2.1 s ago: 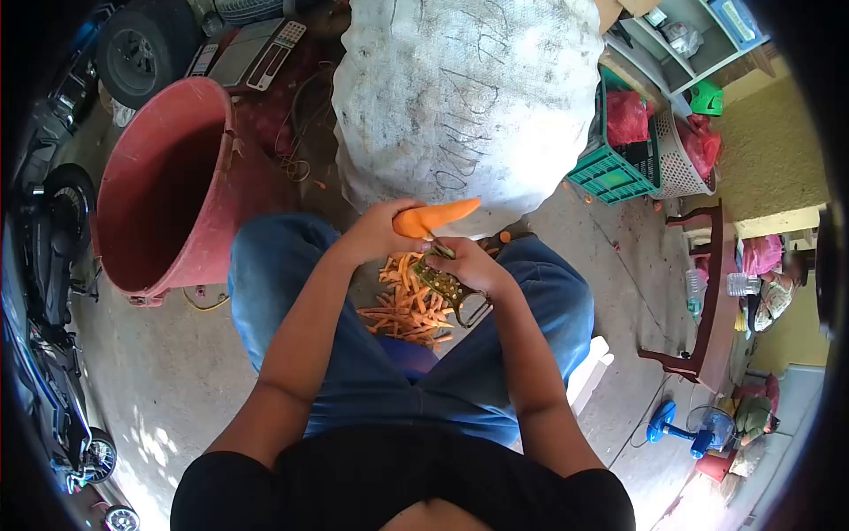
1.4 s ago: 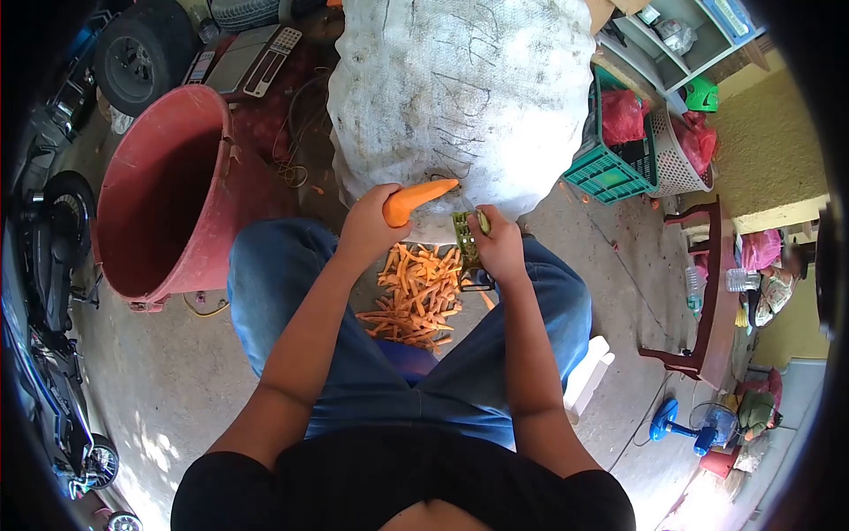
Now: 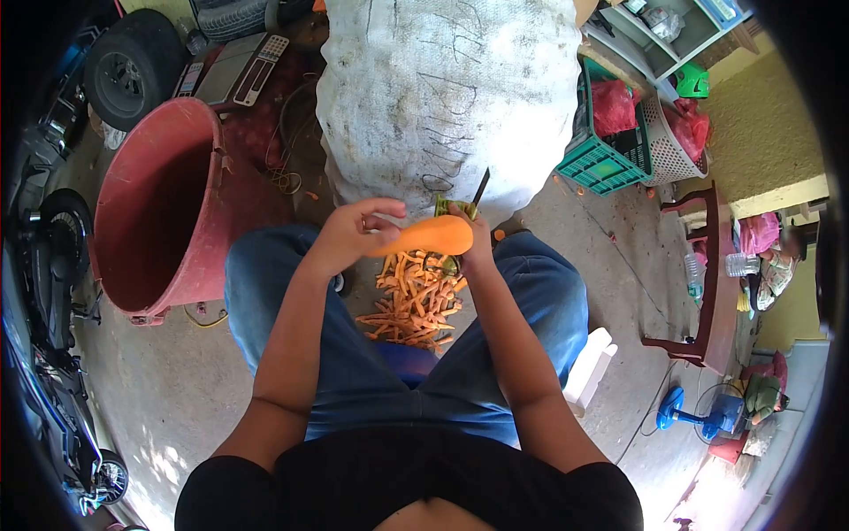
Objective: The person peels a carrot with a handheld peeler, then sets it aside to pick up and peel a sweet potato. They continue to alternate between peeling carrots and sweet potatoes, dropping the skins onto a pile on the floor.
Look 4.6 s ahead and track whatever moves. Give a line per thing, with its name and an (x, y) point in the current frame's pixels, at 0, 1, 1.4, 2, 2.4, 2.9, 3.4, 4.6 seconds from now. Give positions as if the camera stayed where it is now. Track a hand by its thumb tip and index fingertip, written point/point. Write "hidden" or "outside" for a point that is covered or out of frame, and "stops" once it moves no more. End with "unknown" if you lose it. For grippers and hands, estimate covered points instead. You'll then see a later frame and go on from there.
peeled carrot: (428, 238) (409, 219) (411, 227) (209, 207) hidden hidden hidden hidden
green handheld peeler-grater: (448, 226) (431, 266) (434, 263) (441, 279) (478, 257) (482, 253) (479, 245) (482, 245)
small knife with green handle: (478, 195) (427, 227) (436, 227) (433, 247) (484, 211) (487, 212) (479, 217) (476, 208)
left hand: (398, 237)/(402, 209) (404, 234)/(401, 200) (415, 252)/(413, 214) (213, 222)/(208, 173) (232, 158)/(244, 100) outside outside unknown
right hand: (451, 207)/(445, 206) (433, 242)/(440, 236) (435, 236)/(441, 230) (435, 257)/(442, 256) (473, 231)/(469, 236) (479, 229)/(478, 232) (476, 218)/(477, 223) (478, 222)/(481, 222)

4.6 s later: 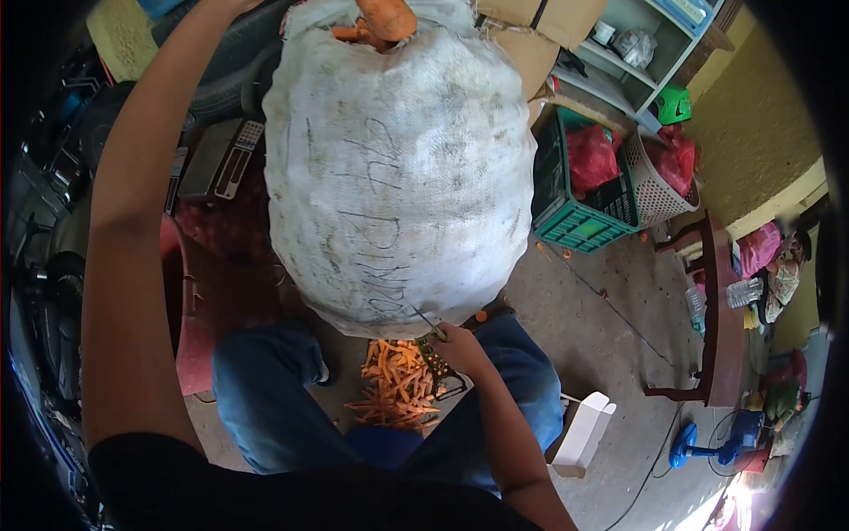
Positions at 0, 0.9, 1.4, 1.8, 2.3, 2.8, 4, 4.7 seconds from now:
long carrot: hidden (376, 389) (366, 371) (369, 364) (384, 406) (367, 391) stops
green handheld peeler-grater: (436, 361) (433, 362) (421, 352) (375, 369) (454, 319) (365, 370) (372, 361) (364, 368)
small knife with green handle: (430, 324) (465, 326) (465, 328) (417, 338) (485, 307) (397, 341) (400, 339) (392, 345)
left hand: outside (368, 375)/(388, 375) (357, 351)/(385, 357) (363, 352)/(386, 355) (375, 383)/(396, 398) (363, 353)/(385, 361) (362, 351)/(385, 363) (360, 346)/(382, 356)
right hand: (431, 340)/(436, 336) (439, 339)/(431, 339) (438, 328)/(427, 328) (392, 341)/(391, 343) (471, 302)/(469, 308) (376, 343)/(379, 341) (388, 334)/(395, 334) (377, 342)/(384, 338)

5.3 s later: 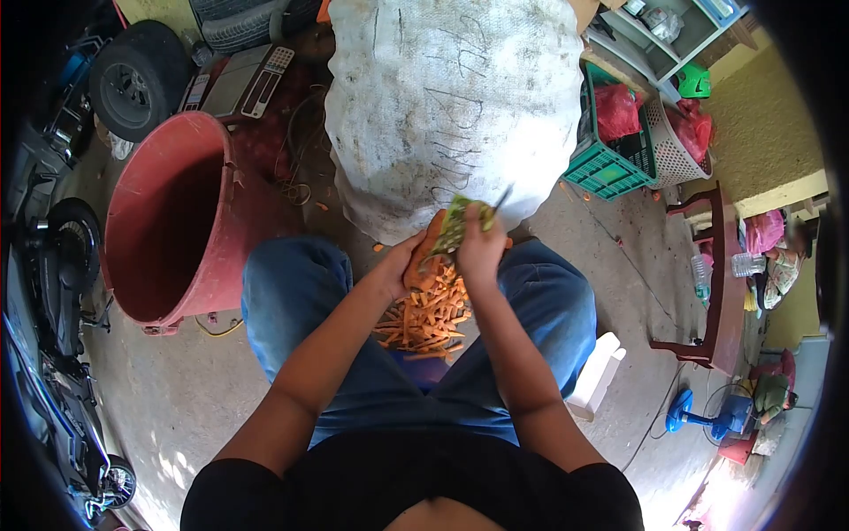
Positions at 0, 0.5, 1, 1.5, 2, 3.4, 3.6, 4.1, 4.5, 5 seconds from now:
long carrot: (426, 255) (437, 276) (422, 276) (431, 256) (427, 270) (428, 252) (424, 276) (433, 259) (431, 273) (430, 253)
green handheld peeler-grater: (450, 232) (530, 205) (431, 244) (495, 216) (440, 234) (463, 226) (432, 244) (504, 217) (442, 242) (456, 234)
small knife with green handle: (496, 207) (565, 202) (462, 223) (533, 209) (475, 215) (509, 205) (466, 223) (543, 208) (476, 221) (500, 213)
left hand: (424, 233)/(442, 244) (432, 251)/(448, 267) (424, 237)/(442, 245) (429, 235)/(447, 249) (427, 237)/(446, 250) (425, 232)/(445, 243) (420, 231)/(443, 241) (432, 240)/(448, 256) (429, 235)/(450, 251) (426, 233)/(447, 246)
right hand: (474, 205)/(468, 213) (549, 190)/(543, 194) (451, 217)/(454, 213) (520, 196)/(511, 204) (472, 204)/(470, 209) (485, 204)/(479, 206) (454, 216)/(456, 213) (526, 198)/(517, 204) (468, 212)/(469, 216) (481, 211)/(478, 213)

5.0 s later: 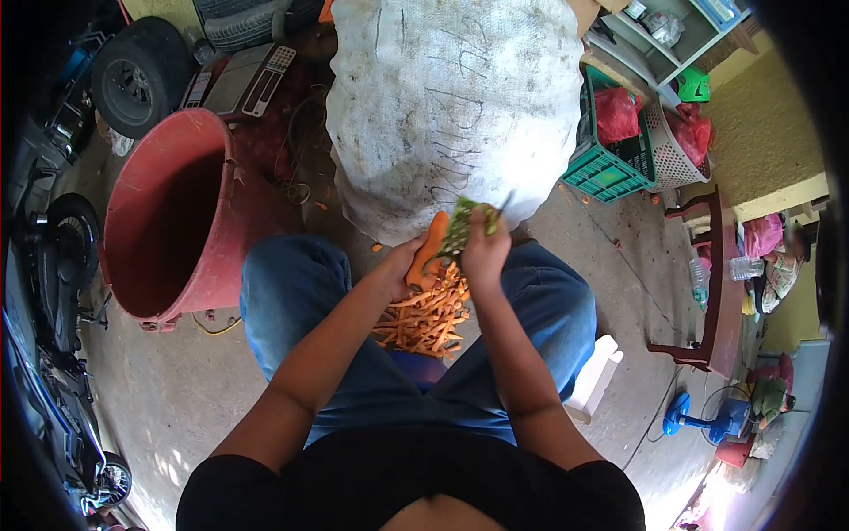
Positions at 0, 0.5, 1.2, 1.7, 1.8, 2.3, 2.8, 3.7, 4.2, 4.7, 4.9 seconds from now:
long carrot: (428, 252) (445, 303) (435, 247) (426, 263) (423, 261) (427, 264) (428, 289) (435, 282) (421, 267) (430, 243) (430, 240)
green handheld peeler-grater: (455, 234) (538, 209) (458, 286) (474, 265) (475, 256) (461, 247) (438, 260) (513, 229) (481, 240) (470, 262) (460, 278)
small knife with green handle: (499, 212) (572, 208) (460, 249) (489, 235) (502, 217) (509, 222) (477, 231) (556, 212) (522, 214) (485, 233) (465, 243)
left hand: (425, 232)/(446, 245) (448, 276)/(456, 291) (432, 267)/(423, 248) (432, 247)/(441, 255) (421, 234)/(438, 251) (423, 239)/(442, 249) (424, 249)/(443, 260) (443, 273)/(450, 274) (432, 252)/(438, 259) (437, 259)/(429, 241) (434, 256)/(426, 235)
right hand: (480, 210)/(477, 213) (561, 196)/(553, 201) (458, 258)/(464, 258) (472, 243)/(474, 247) (480, 230)/(477, 237) (484, 223)/(476, 228) (456, 233)/(456, 233) (535, 211)/(529, 218) (501, 216)/(498, 221) (477, 231)/(481, 233) (458, 246)/(464, 245)

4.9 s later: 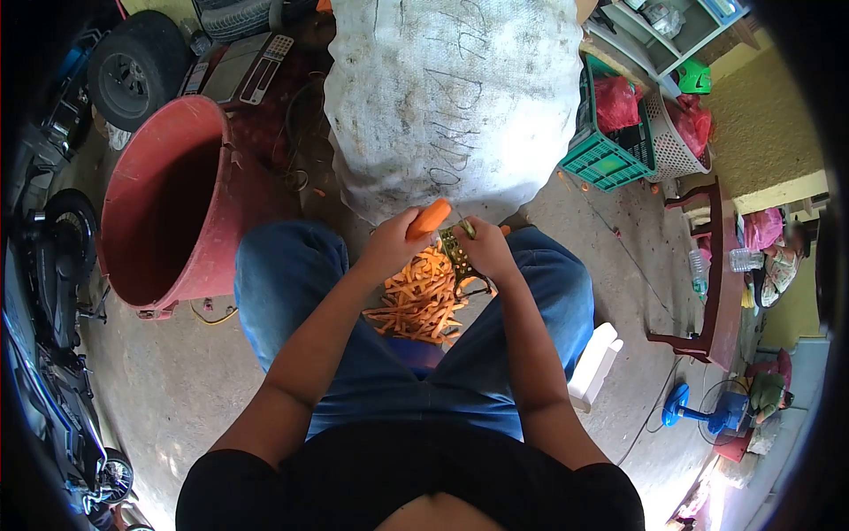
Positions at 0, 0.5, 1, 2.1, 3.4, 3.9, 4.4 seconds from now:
long carrot: (428, 220) (431, 226) (437, 238) (452, 294) hidden hidden hidden
green handheld peeler-grater: (459, 260) (438, 260) (450, 257) (460, 250) hidden hidden (452, 270)
small knife with green handle: (464, 224) (461, 206) (460, 223) (453, 223) hidden hidden (433, 241)
left hand: (433, 236)/(425, 216) (426, 227)/(423, 204) (437, 258)/(431, 228) (439, 300)/(451, 267) unknown
right hand: (457, 228)/(463, 227) (443, 228)/(440, 224) (456, 220)/(456, 217) (457, 241)/(462, 242) unknown

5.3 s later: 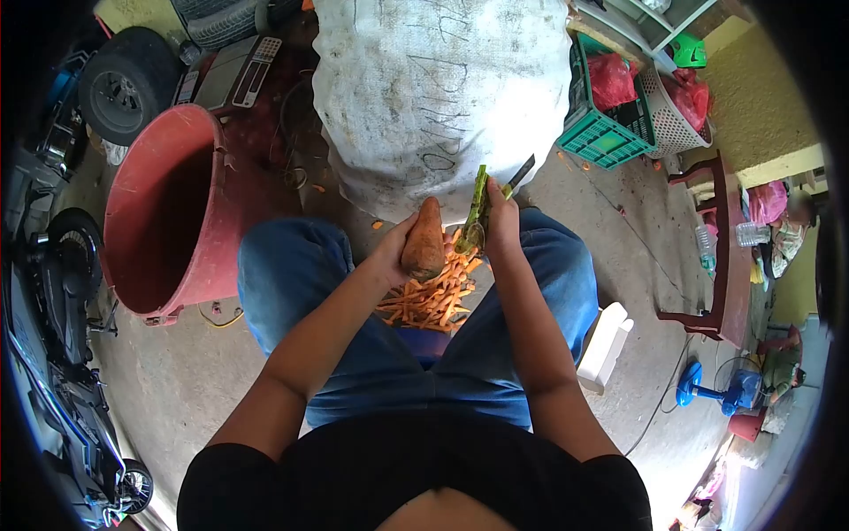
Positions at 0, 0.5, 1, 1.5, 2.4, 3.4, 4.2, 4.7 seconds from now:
thick dirty carrot: (424, 242) (419, 228) (425, 228) (428, 253) (426, 229) (425, 237) (444, 260) (420, 245)
green handheld peeler-grater: (475, 212) (486, 208) (473, 211) (435, 223) (458, 202) (498, 182) (516, 182) (435, 215)
small knife with green handle: (517, 177) (527, 176) (516, 174) (471, 180) (505, 172) (534, 171) (546, 175) (466, 186)
left hand: (417, 212)/(442, 225) (410, 202)/(440, 213) (422, 206)/(442, 218) (424, 216)/(444, 227) (421, 206)/(443, 218) (422, 211)/(440, 227) (442, 232)/(455, 252) (419, 207)/(441, 217)
right hand: (492, 180)/(478, 183) (502, 179)/(488, 181) (491, 178)/(479, 183) (450, 187)/(449, 193) (477, 176)/(471, 186) (520, 162)/(516, 171) (530, 166)/(527, 176) (453, 180)/(453, 184)

